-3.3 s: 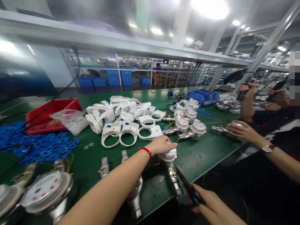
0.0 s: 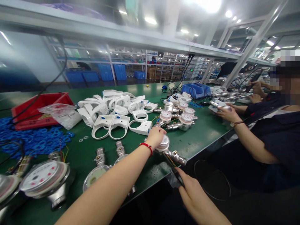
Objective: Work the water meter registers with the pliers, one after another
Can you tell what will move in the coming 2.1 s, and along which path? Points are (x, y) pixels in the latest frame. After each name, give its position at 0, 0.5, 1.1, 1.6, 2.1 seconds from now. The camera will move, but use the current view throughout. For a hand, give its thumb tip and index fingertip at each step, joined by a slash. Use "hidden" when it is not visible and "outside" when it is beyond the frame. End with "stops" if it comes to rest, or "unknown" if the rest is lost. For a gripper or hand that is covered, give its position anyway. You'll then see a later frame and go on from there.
black-handled needle-nose pliers: (175, 173) (171, 163) (169, 175) (181, 178) (178, 171)
left hand: (162, 131)/(166, 134) (162, 131)/(165, 134) (162, 131)/(165, 136) (158, 150)/(170, 137) (161, 151)/(166, 134)
right hand: (180, 185)/(173, 167) (182, 181)/(176, 164) (177, 191)/(166, 186) (190, 195)/(179, 190) (185, 185)/(176, 182)

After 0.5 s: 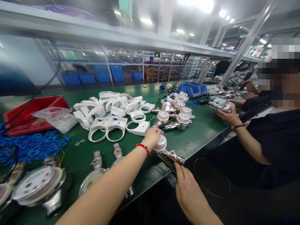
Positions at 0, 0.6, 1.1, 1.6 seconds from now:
black-handled needle-nose pliers: (169, 162) (168, 175) (179, 178) (176, 171)
left hand: (159, 131)/(163, 134) (159, 131)/(163, 136) (155, 151)/(167, 137) (158, 152)/(164, 134)
right hand: (180, 181)/(174, 163) (175, 190)/(164, 186) (188, 195)/(177, 190) (183, 185)/(174, 182)

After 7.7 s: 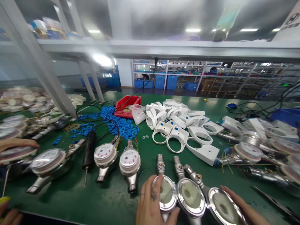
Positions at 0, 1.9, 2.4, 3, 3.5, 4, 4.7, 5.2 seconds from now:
black-handled needle-nose pliers: (280, 207) outside outside outside outside outside outside outside
steel water meter with wired register: (248, 153) (248, 153) (248, 153) (247, 154) (240, 152) (252, 188) (269, 204) (278, 211)
white plastic meter housing: (203, 151) (203, 151) (203, 151) (192, 141) stops

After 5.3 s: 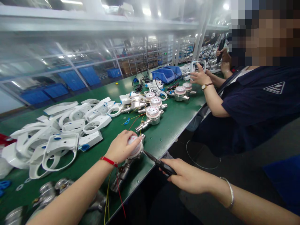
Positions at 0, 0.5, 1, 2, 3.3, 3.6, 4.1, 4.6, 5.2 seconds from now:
black-handled needle-nose pliers: (160, 164) (159, 161) (155, 164) (156, 166) (162, 165) (168, 170) (152, 180) (152, 177) (160, 174)
left hand: (142, 137)/(138, 139) (142, 136)/(138, 139) (140, 134)/(139, 139) (137, 133)/(138, 137) (131, 162)/(139, 139) (136, 160)/(139, 137) (131, 161)/(137, 136) (136, 154)/(138, 137) (139, 153)/(135, 145)
right hand: (174, 179)/(163, 177) (171, 172)/(155, 166) (171, 185)/(151, 175) (169, 178)/(150, 167) (173, 186)/(161, 179) (181, 188)/(159, 168) (165, 200)/(145, 182) (163, 195)/(145, 176) (174, 203)/(156, 175)

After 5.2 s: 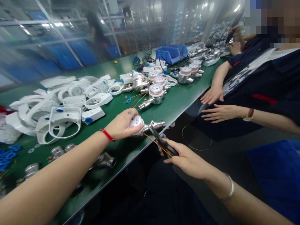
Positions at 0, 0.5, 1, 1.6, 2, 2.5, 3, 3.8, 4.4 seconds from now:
black-handled needle-nose pliers: (162, 142) (158, 148) (158, 147) (153, 148) (159, 150) (159, 151) (158, 155) (156, 156) (161, 159)
steel water meter with wired register: (136, 125) (138, 125) (139, 125) (138, 126) (139, 129) stops
left hand: (144, 124)/(139, 118) (144, 119)/(137, 119) (145, 119)/(138, 116) (139, 115)/(136, 117) (143, 115)/(138, 121) (142, 115)/(139, 120) (146, 115)/(143, 121) (146, 115)/(142, 120) (142, 113)/(138, 119)
right hand: (173, 163)/(158, 144) (166, 162)/(152, 142) (166, 160)/(150, 142) (169, 171)/(148, 154) (168, 167)/(151, 149) (167, 165)/(153, 145) (166, 169)/(153, 148) (175, 181)/(150, 158) (171, 173)/(153, 153)

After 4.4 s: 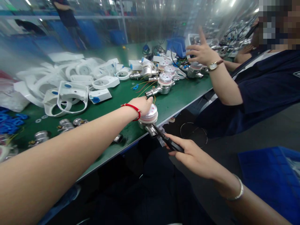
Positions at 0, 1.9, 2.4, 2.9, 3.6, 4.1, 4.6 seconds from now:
black-handled needle-nose pliers: (167, 141) (172, 132) (170, 130) (168, 128) (168, 130) (166, 129) (164, 125)
steel water meter with wired register: (148, 114) (156, 107) (155, 107) (151, 109) (149, 110) (149, 109) (145, 110)
left hand: (152, 97)/(146, 104) (149, 113)/(164, 103) (151, 112)/(161, 103) (149, 114)/(155, 103) (146, 115)/(156, 102) (146, 116)/(157, 102) (142, 113)/(152, 96)
right hand: (175, 153)/(160, 135) (180, 147)/(165, 133) (186, 149)/(164, 135) (180, 145)/(163, 128) (178, 144)/(162, 126) (176, 141)/(158, 127) (180, 137)/(160, 128)

